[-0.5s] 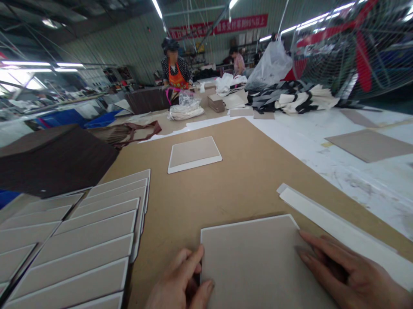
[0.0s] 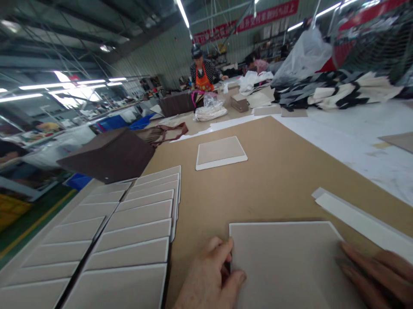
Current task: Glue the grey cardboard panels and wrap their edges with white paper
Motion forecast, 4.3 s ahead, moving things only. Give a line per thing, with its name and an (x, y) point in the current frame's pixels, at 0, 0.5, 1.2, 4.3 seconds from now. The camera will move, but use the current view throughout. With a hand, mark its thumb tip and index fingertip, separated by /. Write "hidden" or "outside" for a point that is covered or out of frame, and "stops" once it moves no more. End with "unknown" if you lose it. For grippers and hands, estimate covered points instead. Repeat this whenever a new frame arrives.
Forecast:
grey cardboard panel: (290, 270) (289, 283) (305, 289) outside
left hand: (238, 274)/(240, 262) (240, 282)/(249, 249) (234, 287)/(257, 268) outside

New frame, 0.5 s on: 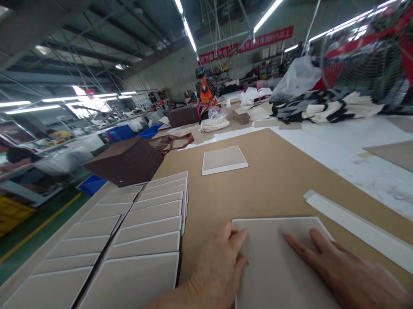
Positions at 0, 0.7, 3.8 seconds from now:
grey cardboard panel: (284, 266) (299, 274) outside
left hand: (243, 266)/(251, 240) (238, 276)/(257, 258) outside
right hand: (328, 262)/(285, 236) (318, 222)/(318, 229) unknown

